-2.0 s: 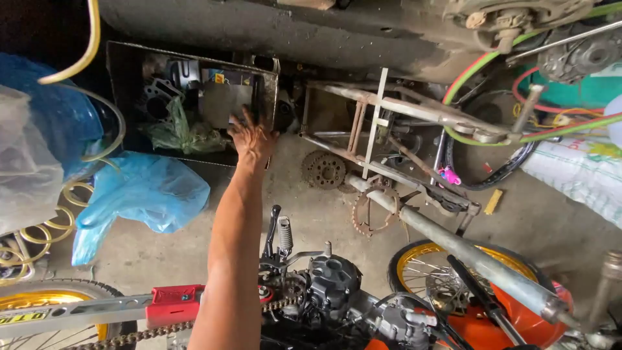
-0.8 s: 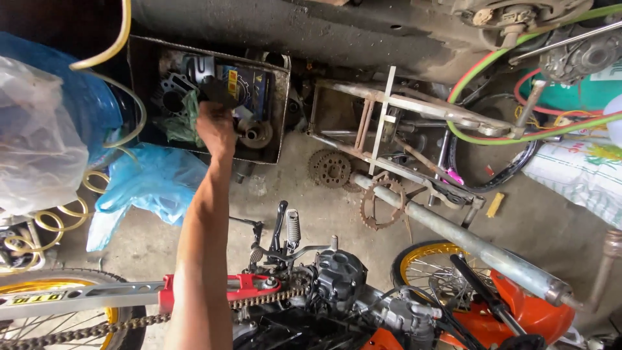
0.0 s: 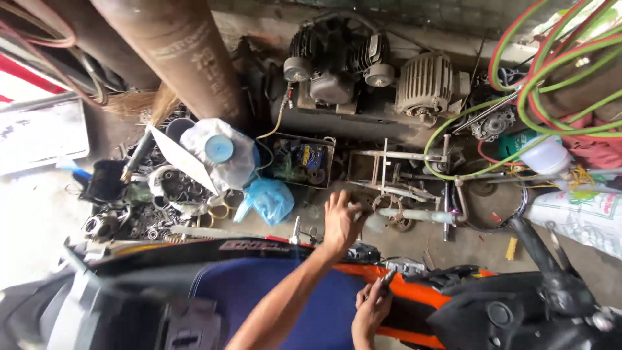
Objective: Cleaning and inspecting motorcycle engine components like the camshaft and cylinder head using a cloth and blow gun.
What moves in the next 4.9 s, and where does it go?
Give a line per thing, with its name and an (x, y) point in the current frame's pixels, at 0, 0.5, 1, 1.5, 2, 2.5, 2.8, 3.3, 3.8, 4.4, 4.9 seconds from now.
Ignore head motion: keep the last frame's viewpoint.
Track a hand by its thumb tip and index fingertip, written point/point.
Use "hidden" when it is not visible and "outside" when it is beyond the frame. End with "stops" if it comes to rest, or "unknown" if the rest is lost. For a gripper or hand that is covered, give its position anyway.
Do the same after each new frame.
gray sandpaper sheet: (369, 220) outside outside outside outside outside outside outside outside outside hidden
metal camshaft: (387, 280) outside outside outside outside outside outside outside outside outside hidden
left hand: (367, 210)/(368, 208) outside outside outside outside outside outside outside outside outside unknown
right hand: (380, 283)/(377, 286) outside outside outside outside outside outside outside outside outside unknown

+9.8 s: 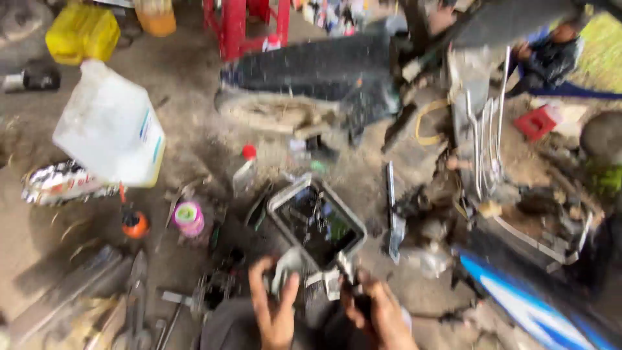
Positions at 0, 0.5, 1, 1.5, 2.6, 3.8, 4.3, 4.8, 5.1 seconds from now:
gray sandpaper sheet: (289, 271) outside outside outside (378, 345) hidden hidden (369, 345) outside
metal camshaft: (351, 278) outside outside outside outside hidden hidden hidden outside
left hand: (296, 276)/(281, 261) outside outside outside outside/(383, 346) unknown
right hand: (364, 270)/(345, 282) outside outside outside outside unknown

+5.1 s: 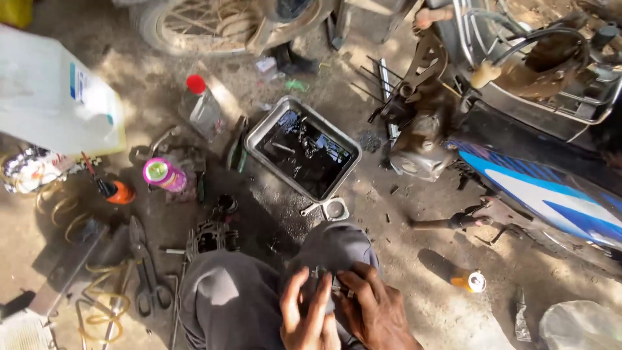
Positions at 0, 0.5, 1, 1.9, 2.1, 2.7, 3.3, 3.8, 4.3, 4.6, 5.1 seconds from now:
gray sandpaper sheet: (316, 289) (312, 291) (290, 315) (298, 323) (292, 325) (262, 330) (298, 299) (304, 284) (282, 296) (297, 300) (307, 309)
metal camshaft: (345, 290) (344, 289) (348, 287) (351, 292) (352, 291) (361, 292) (348, 289) (357, 294) (347, 288) (344, 289) (336, 291)
left hand: (319, 302)/(332, 278) (313, 301)/(324, 275) (288, 315)/(270, 298) (313, 322)/(300, 300) (298, 310)/(293, 303) (262, 338)/(272, 298) (332, 286)/(307, 284) (335, 284)/(319, 279) (318, 286)/(305, 277) (330, 280)/(316, 284) (332, 277)/(322, 294)
right hand: (343, 291)/(345, 269) (340, 289)/(344, 268) (353, 296)/(358, 279) (359, 306)/(364, 289) (358, 304)/(366, 288) (360, 298)/(368, 283) (349, 304)/(359, 281) (348, 302)/(359, 279) (344, 299)/(355, 278) (345, 302)/(353, 286) (345, 298)/(347, 289)

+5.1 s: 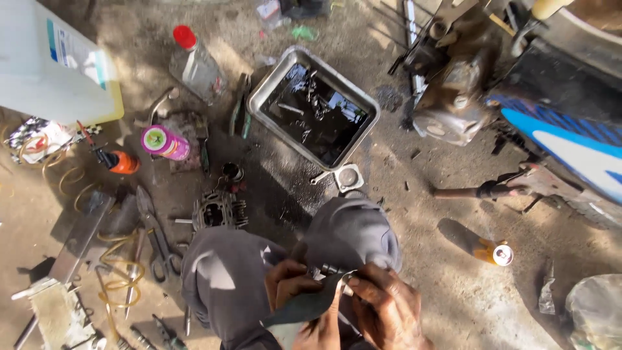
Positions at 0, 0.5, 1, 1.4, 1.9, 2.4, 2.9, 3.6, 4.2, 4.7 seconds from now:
gray sandpaper sheet: (306, 305) (303, 303) (299, 302) (299, 296) (296, 298) (292, 301) (294, 298) (292, 284) (280, 296) (305, 297)
metal camshaft: (342, 280) (343, 280) (345, 286) (347, 282) (347, 285) (343, 278) (345, 277) (344, 278) (357, 282) (359, 286)
left hand: (338, 268)/(325, 287) (336, 266)/(319, 283) (330, 269)/(314, 282) (332, 267)/(318, 287) (328, 272)/(307, 291) (324, 272)/(309, 286) (324, 270)/(309, 284) (324, 263)/(308, 276) (310, 277)/(298, 276) (331, 270)/(319, 277)
right hand: (353, 288)/(356, 280) (352, 296)/(353, 286) (354, 311)/(352, 295) (353, 306)/(351, 290) (355, 312)/(350, 296) (350, 304)/(350, 289) (349, 295)/(349, 285) (351, 304)/(346, 287) (350, 302)/(359, 287) (349, 299)/(350, 292)

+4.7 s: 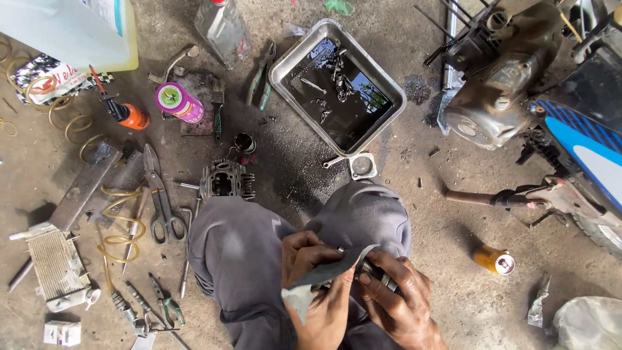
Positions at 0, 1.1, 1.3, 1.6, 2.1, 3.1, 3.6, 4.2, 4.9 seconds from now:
gray sandpaper sheet: (322, 277) (311, 286) (307, 283) (304, 285) (304, 284) (304, 279) (298, 271) (320, 262) (321, 254)
metal camshaft: (375, 273) (358, 282) (357, 277) (355, 274) (359, 275) (362, 269) (378, 257) (377, 260) (373, 260)
left hand: (351, 254)/(339, 259) (345, 260)/(334, 268) (344, 261)/(330, 269) (340, 255)/(331, 268) (340, 254)/(332, 266) (339, 251)/(329, 261) (336, 251)/(327, 241) (354, 243)/(349, 246) (356, 236)/(355, 239)
right hand: (362, 284)/(366, 278) (360, 292)/(350, 291) (356, 287)/(349, 288) (358, 287)/(351, 289) (361, 289)/(352, 285) (360, 289)/(357, 278) (371, 278)/(374, 265) (371, 277)/(372, 268) (367, 277)/(368, 267)

